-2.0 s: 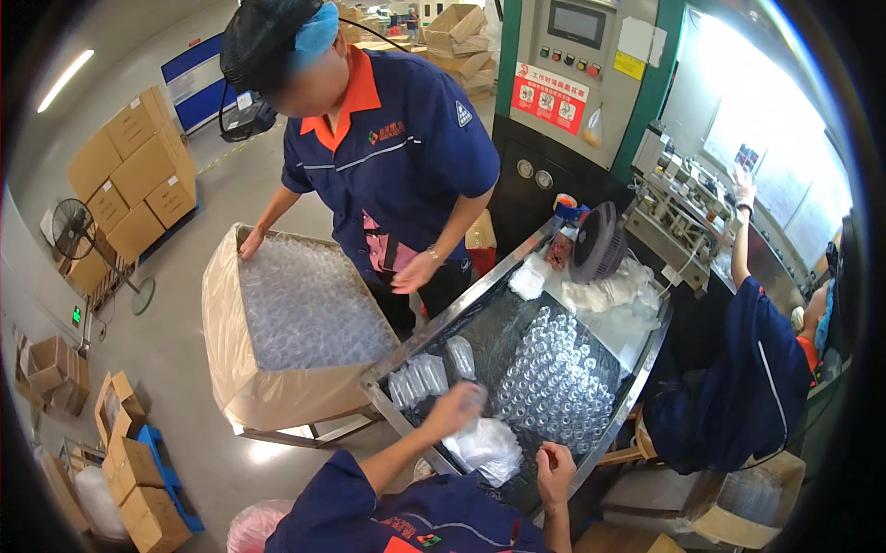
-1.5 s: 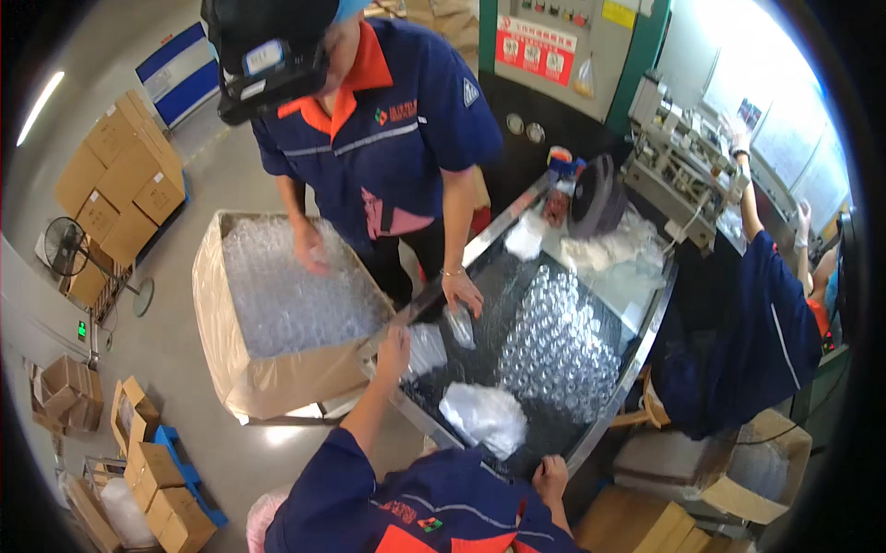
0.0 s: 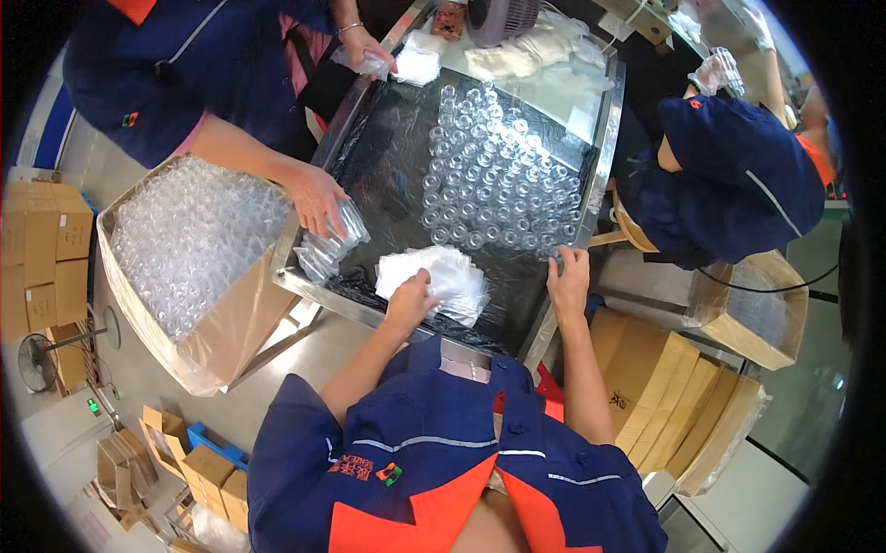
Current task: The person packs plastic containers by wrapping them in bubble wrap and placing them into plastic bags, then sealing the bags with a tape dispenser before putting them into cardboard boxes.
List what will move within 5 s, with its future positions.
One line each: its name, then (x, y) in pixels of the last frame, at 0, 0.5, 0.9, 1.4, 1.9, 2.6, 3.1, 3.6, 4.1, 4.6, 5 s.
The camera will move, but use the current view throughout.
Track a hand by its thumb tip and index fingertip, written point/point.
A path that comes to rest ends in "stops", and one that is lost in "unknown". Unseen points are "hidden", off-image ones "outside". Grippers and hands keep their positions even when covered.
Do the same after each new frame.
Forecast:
clear plastic bottle: (558, 259) (531, 287) (530, 316) (541, 327) (581, 328) (573, 287) (519, 293) (485, 263) (491, 303) (421, 276) (331, 248)
small clear plastic bag: hidden hidden hidden hidden hidden hidden (437, 259) (471, 260) (491, 303) (421, 276) (331, 248)
left hand: (433, 295)/(425, 284) (432, 297)/(421, 293) (426, 295)/(428, 291) (424, 291)/(422, 289) (428, 295)/(426, 293) (427, 287)/(425, 282) (449, 265)/(442, 246) (467, 279)/(469, 243) (491, 316)/(500, 288) (431, 281)/(428, 248) (329, 236)/(315, 238)
right hand: (554, 261)/(562, 249) (563, 302)/(574, 275) (567, 335)/(586, 317) (583, 355)/(599, 357) (613, 354)/(617, 321) (616, 335)/(615, 317) (558, 301)/(552, 292) (538, 277)/(540, 277) (503, 310)/(503, 298) (493, 300)/(497, 284) (520, 307)/(521, 299)

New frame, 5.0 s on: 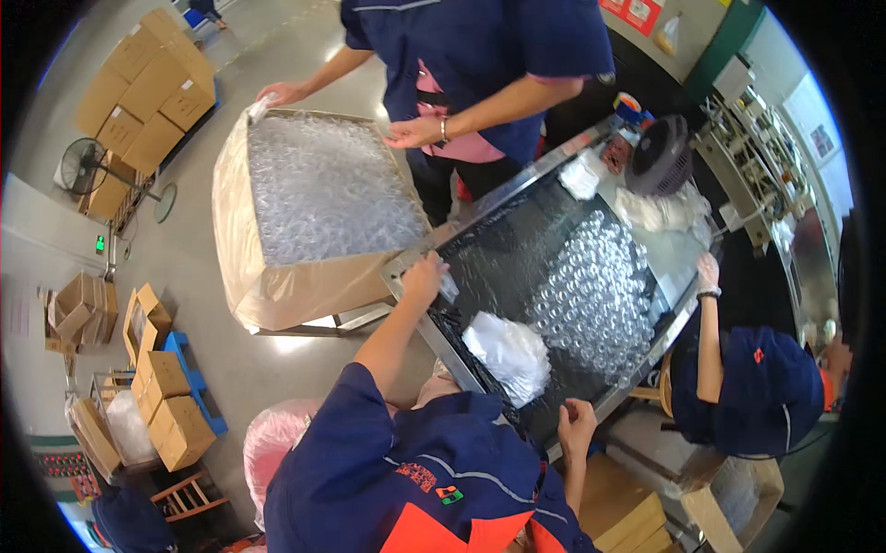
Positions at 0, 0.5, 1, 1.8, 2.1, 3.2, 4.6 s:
clear plastic bottle: hidden hidden (604, 363) (570, 392) (587, 380) (623, 438) (574, 385)
left hand: (445, 270)/(432, 264) (505, 319)/(513, 308) (510, 351)/(517, 332) (505, 374)/(503, 363) (505, 373)/(507, 370) (502, 371)/(505, 366) (556, 395)/(578, 383)
right hand: (564, 409)/(569, 402) (562, 401)/(566, 394) (592, 370)/(607, 357) (580, 397)/(585, 397) (598, 403)/(609, 392) (640, 458)/(641, 421) (570, 406)/(583, 408)

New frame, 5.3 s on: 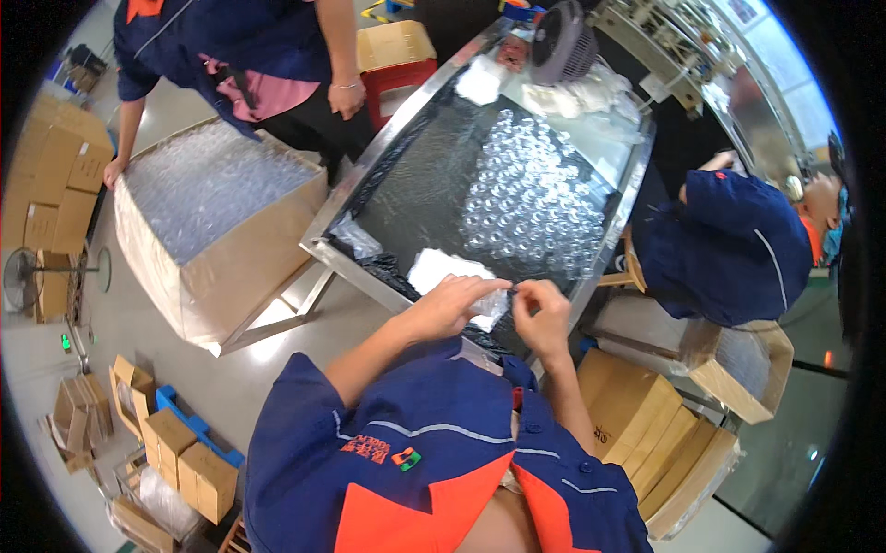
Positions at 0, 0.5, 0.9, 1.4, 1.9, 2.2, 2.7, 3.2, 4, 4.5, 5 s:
clear plastic bottle: (491, 299) (379, 219) stops
clear plastic bottle: hidden (542, 261) (529, 279) (562, 314) (571, 321) (610, 341) (589, 287) (516, 292) (514, 291) (495, 296) (399, 196)
small clear plastic bag: (491, 299) (379, 219) stops
small clear plastic bag: hidden hidden hidden hidden hidden hidden hidden (503, 269) (508, 289) (495, 296) (399, 196)
left hand: (472, 314)/(503, 281) (373, 199)/(361, 198) (432, 257)/(429, 243) (456, 296)/(452, 283) (449, 294)/(450, 290) (449, 294)/(450, 290) (458, 291)/(453, 287) (517, 301)/(521, 278) (507, 305)/(518, 274) (490, 313)/(507, 276) (405, 188)/(395, 185)
right hand: (524, 297)/(523, 286) (531, 268)/(538, 258) (553, 291)/(558, 281) (595, 336)/(620, 329) (608, 345)/(634, 344) (623, 341)/(639, 312) (611, 311)/(608, 283) (560, 288)/(548, 285) (517, 298)/(517, 281) (507, 301)/(511, 289) (524, 328)/(526, 321)

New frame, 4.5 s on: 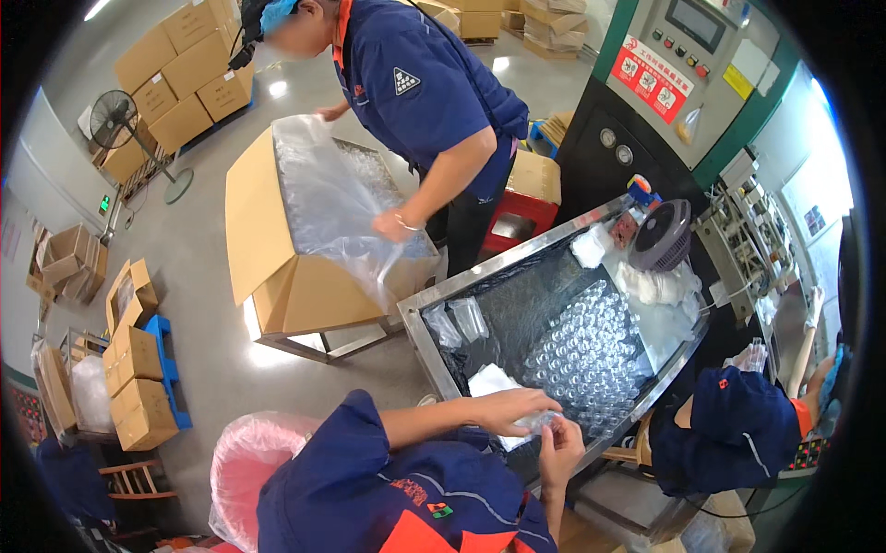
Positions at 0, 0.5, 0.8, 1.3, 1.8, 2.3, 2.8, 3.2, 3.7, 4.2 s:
clear plastic bottle: (541, 422) (495, 312) (488, 316) stops
clear plastic bottle: hidden hidden hidden hidden (594, 415) (589, 418) (607, 403) (610, 414) (616, 417) (616, 420)
small clear plastic bag: (541, 422) (495, 312) (488, 316) stops
left hand: (532, 433)/(559, 409) (504, 309)/(496, 302) (493, 307)/(487, 297) (507, 415)/(511, 404) (504, 410)/(505, 405) (499, 405)/(501, 399) (495, 413)/(495, 409) (493, 408)/(496, 404) stops
right hand: (547, 429)/(554, 422) (538, 461)/(542, 456) (527, 473)/(528, 470) (575, 434)/(592, 422) (588, 425)/(600, 416) (592, 435)/(601, 428) (603, 444)/(621, 429) (608, 449)/(626, 435) (599, 463)/(624, 446) (596, 466)/(625, 452)

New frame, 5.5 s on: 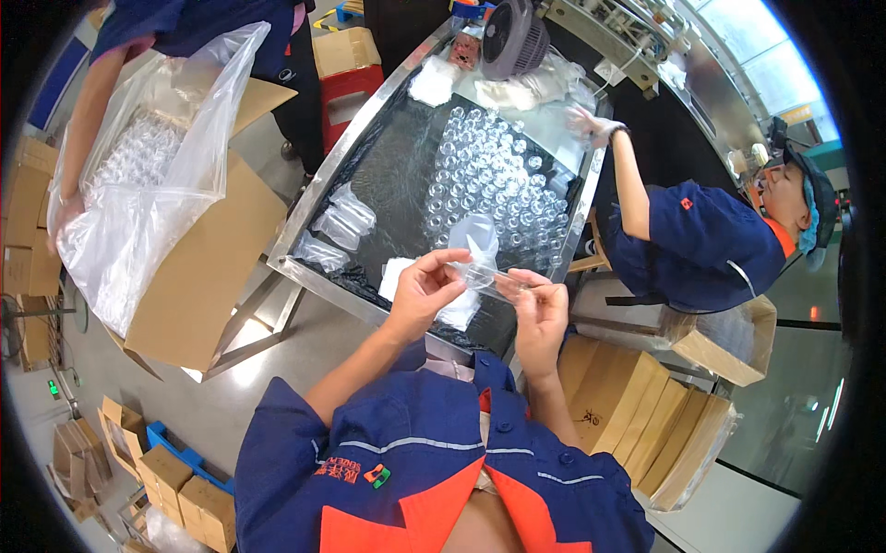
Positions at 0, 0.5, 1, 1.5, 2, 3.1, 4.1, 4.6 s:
clear plastic bottle: (487, 279) (456, 294) (368, 198) stops
clear plastic bottle: hidden hidden (549, 264) (536, 298) (546, 313) (501, 293) (363, 171) (370, 184)
small clear plastic bag: (473, 249) (456, 294) (368, 198) stops
small clear plastic bag: hidden hidden hidden hidden hidden (479, 290) (363, 171) (370, 184)
left hand: (467, 286)/(467, 257) (459, 308)/(468, 267) (372, 184)/(362, 175) (427, 299)/(420, 289) (440, 306)/(435, 305) (481, 305)/(473, 281) (372, 169)/(353, 159) (427, 270)/(414, 259)
right hand: (525, 293)/(526, 293) (472, 304)/(474, 290) (551, 271)/(558, 260) (562, 304)/(572, 283) (574, 317)/(578, 288) (528, 290)/(522, 286) (531, 276)/(534, 259) (555, 263)/(558, 256)

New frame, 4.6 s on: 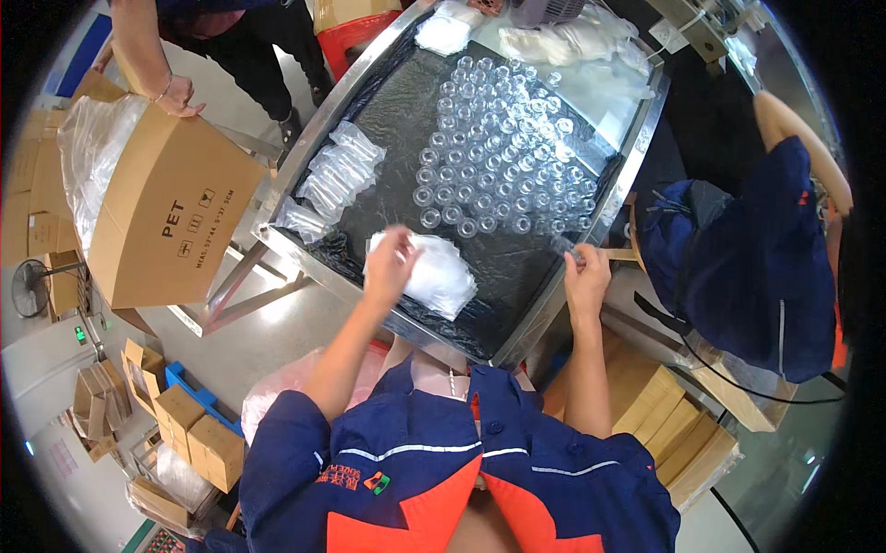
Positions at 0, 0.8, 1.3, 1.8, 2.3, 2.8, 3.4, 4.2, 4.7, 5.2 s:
clear plastic bottle: (565, 247) (493, 326) (494, 338) (480, 350) (498, 300) (479, 297) (365, 132) (371, 127) stops
clear plastic bottle: hidden hidden hidden hidden hidden hidden hidden (511, 258) (499, 322) (512, 389)
small clear plastic bag: hidden hidden hidden (458, 296) (448, 291) (470, 295) (365, 132) (371, 127) stops
left hand: (418, 246)/(404, 232) (429, 291)/(426, 286) (429, 290)/(427, 289) (458, 308)/(455, 284) (447, 315)/(441, 281) (461, 324)/(465, 288) (392, 143)/(367, 119) (426, 274)/(413, 258) (421, 285)/(411, 275) (416, 291)/(419, 285)
right hand: (573, 258)/(579, 249) (533, 345)/(554, 322) (551, 330)/(543, 322) (529, 313)/(510, 306) (546, 294)/(531, 281) (496, 304)/(501, 292) (489, 281)/(492, 259) (538, 271)/(542, 257) (540, 339)/(561, 321) (553, 398)/(585, 387)

